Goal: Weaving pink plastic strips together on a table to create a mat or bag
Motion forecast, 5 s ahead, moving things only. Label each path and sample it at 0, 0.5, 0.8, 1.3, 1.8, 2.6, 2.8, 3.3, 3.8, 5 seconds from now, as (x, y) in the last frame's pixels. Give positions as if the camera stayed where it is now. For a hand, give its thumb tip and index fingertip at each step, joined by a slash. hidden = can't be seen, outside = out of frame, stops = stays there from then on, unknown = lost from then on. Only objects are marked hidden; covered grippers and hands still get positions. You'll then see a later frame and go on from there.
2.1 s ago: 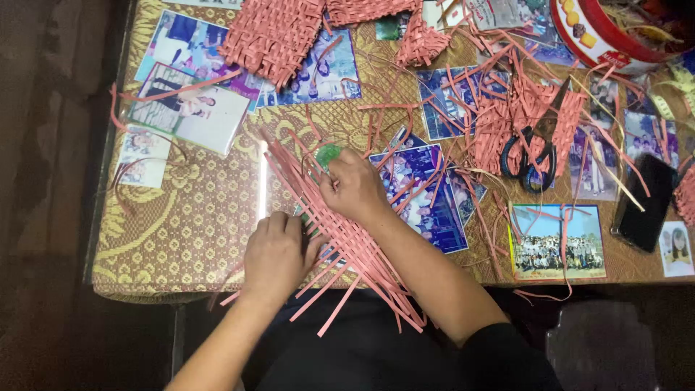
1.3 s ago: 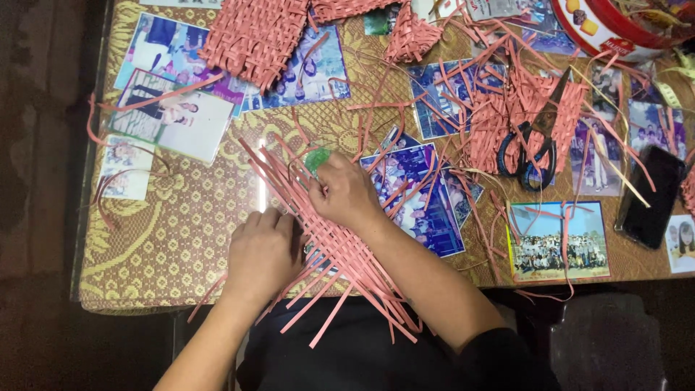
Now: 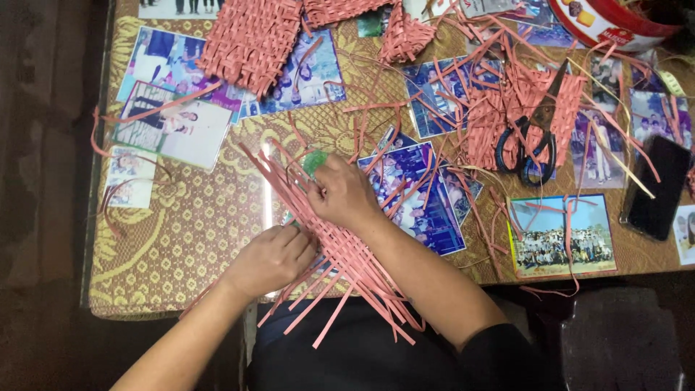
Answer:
unfinished pink woven mat with long loose ends: (335, 240) (338, 239) (342, 240) (341, 239) (338, 233) (345, 242) (344, 239) (347, 237) (349, 238) (327, 212)
left hand: (312, 250)/(306, 251) (306, 245)/(305, 243) (309, 242)/(313, 240) (338, 240)/(298, 216) (337, 235)/(298, 219) (352, 252)/(327, 214) (352, 246)/(320, 212) (355, 241)/(316, 211) (366, 250)/(335, 205) (319, 226)/(300, 196)
right hand: (313, 184)/(327, 192) (316, 184)/(330, 189) (319, 182)/(333, 189) (322, 190)/(332, 190) (330, 190)/(335, 191) (345, 193)/(341, 189) (386, 233)/(380, 214) (380, 296)/(378, 241) (367, 291)/(379, 240) (346, 249)/(345, 201)

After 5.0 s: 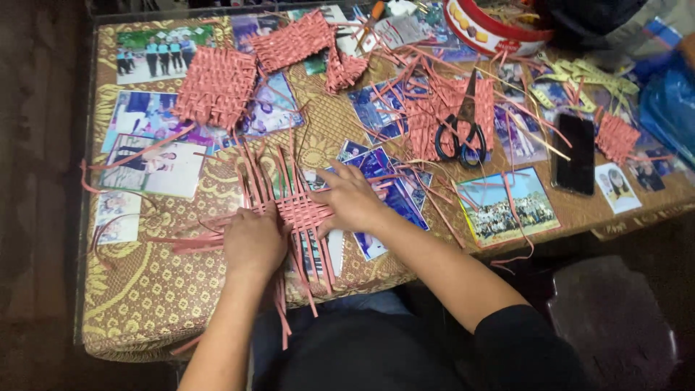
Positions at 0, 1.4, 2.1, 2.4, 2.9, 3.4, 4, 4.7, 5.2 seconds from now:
left hand: (292, 227)/(272, 206) (288, 220)/(275, 204) (301, 218)/(287, 201) (295, 216)/(288, 201) (301, 197)/(291, 194) (297, 197)/(289, 201) (300, 204)/(289, 201) (302, 208)/(301, 198) (301, 207)/(297, 199)
right hand: (318, 240)/(311, 199) (321, 234)/(307, 191) (317, 231)/(309, 190) (304, 207)/(311, 203) (306, 192)/(309, 190) (309, 195)/(310, 192) (306, 197)/(308, 194) (309, 206)/(311, 198) (306, 209)/(307, 201)

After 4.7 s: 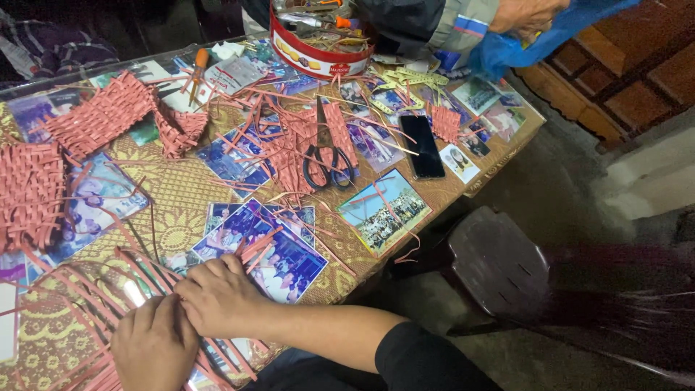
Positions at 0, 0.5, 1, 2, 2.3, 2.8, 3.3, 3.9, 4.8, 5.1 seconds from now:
unfinished pink woven mat with long loose ends: (177, 307) (174, 307) (172, 310) (189, 308) (190, 309) (189, 310) (187, 316) (189, 320) (179, 351) (179, 351)
long pink plastic strip: hidden hidden hidden (321, 184) (322, 180) (354, 165) (369, 132) (309, 123) (249, 296) (302, 277)
left hand: (179, 306)/(174, 295) (178, 304)/(171, 297) (175, 310)/(169, 302) (187, 306)/(177, 294) (188, 309)/(177, 297) (188, 310)/(177, 297) (188, 314)/(178, 300) (195, 315)/(184, 307) (270, 322)/(296, 280) (260, 274)/(324, 238)
right hand: (185, 304)/(185, 292) (183, 308)/(181, 296) (183, 306)/(179, 302) (336, 190)/(333, 186) (338, 184)/(331, 175) (412, 162)/(417, 161) (455, 99)/(456, 104) (339, 9)/outside outside outside

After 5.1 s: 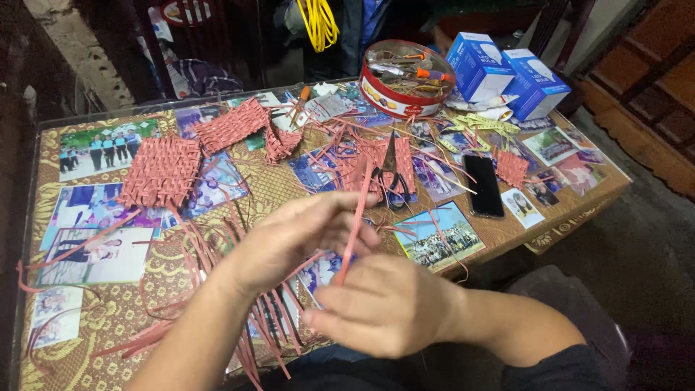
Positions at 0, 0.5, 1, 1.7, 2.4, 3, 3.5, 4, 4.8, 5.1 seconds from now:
long pink plastic strip: (357, 215) (288, 197) (279, 185) (317, 212) (291, 318) (247, 304) (262, 284) (281, 290) (292, 293) (294, 281)
left hand: (332, 203)/(376, 203) (280, 160)/(294, 160) (245, 107)/(253, 113) (318, 166)/(324, 173) (303, 244)/(311, 237) (188, 203)/(187, 190) (219, 212)/(224, 200) (186, 225)/(192, 224) (265, 294)/(274, 299) (285, 282)/(292, 276)
right hand: (313, 327)/(312, 318) (337, 359)/(329, 351) (354, 337)/(351, 332) (553, 216)/(518, 179) (378, 165)/(372, 169) (273, 287)/(256, 287) outside/(249, 390) (356, 387)/(299, 345) (335, 303)/(303, 260) (305, 283)/(299, 282)

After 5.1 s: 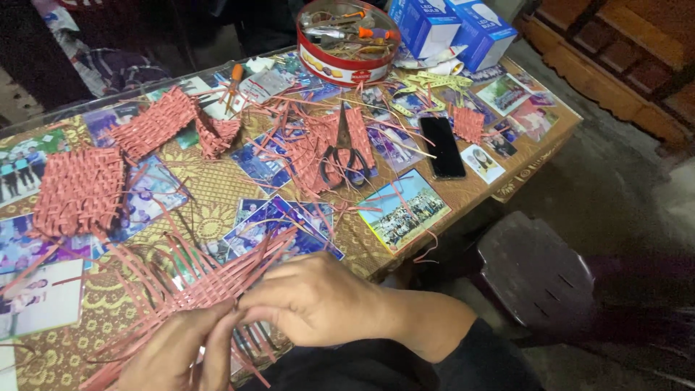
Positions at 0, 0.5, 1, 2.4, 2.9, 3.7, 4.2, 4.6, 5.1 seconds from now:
long pink plastic strip: (236, 308) (211, 328) (231, 329) (221, 255) (213, 267) (211, 275) (216, 272) stops
left hand: (227, 310)/(234, 301) (138, 348)/(139, 356) (216, 347)/(221, 347) (229, 298)/(205, 286) (231, 297)/(202, 281) (231, 300)/(203, 287) (213, 280)/(206, 275) stops
right hand: (246, 310)/(240, 310) (276, 292)/(267, 299) (260, 321)/(242, 306) (235, 259)/(238, 257) (221, 264)/(226, 261) (214, 267)/(223, 262) (220, 258)/(222, 264) (218, 271)/(221, 273) (219, 263)/(227, 265)

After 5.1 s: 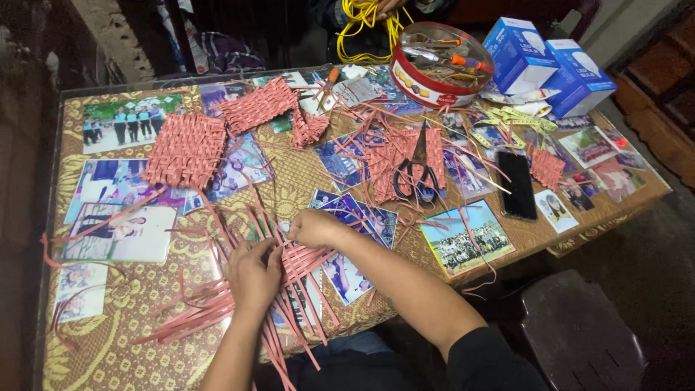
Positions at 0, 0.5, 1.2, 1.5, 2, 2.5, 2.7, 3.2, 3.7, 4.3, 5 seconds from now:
unfinished pink woven mat with long loose ends: (283, 265) (281, 265) (276, 268) (277, 269) (271, 270) (274, 271) (275, 271) (264, 275) (260, 278) (270, 275) (277, 272)
long pink plastic strip: (282, 242) (279, 242) (266, 246) (266, 243) (271, 243) (271, 245) (271, 244) (270, 246) (265, 251) (263, 253) (288, 250)
left hand: (279, 250)/(275, 243) (275, 250)/(272, 244) (260, 252)/(262, 257) (260, 249)/(261, 251) (258, 218)/(253, 226) (259, 210)/(252, 211) (259, 208)/(250, 210) (266, 225)/(267, 225) (255, 249)/(256, 241) (257, 260)/(257, 249) (256, 259)/(253, 263)
right hand: (289, 239)/(293, 242) (289, 238)/(290, 241) (274, 248)/(271, 244) (272, 247)/(273, 246) (275, 245)/(278, 245) (276, 246)/(280, 247) (275, 247)/(280, 246) (276, 247)/(277, 246) (273, 248)/(274, 247) (272, 248)/(270, 247) (305, 244)/(307, 243)

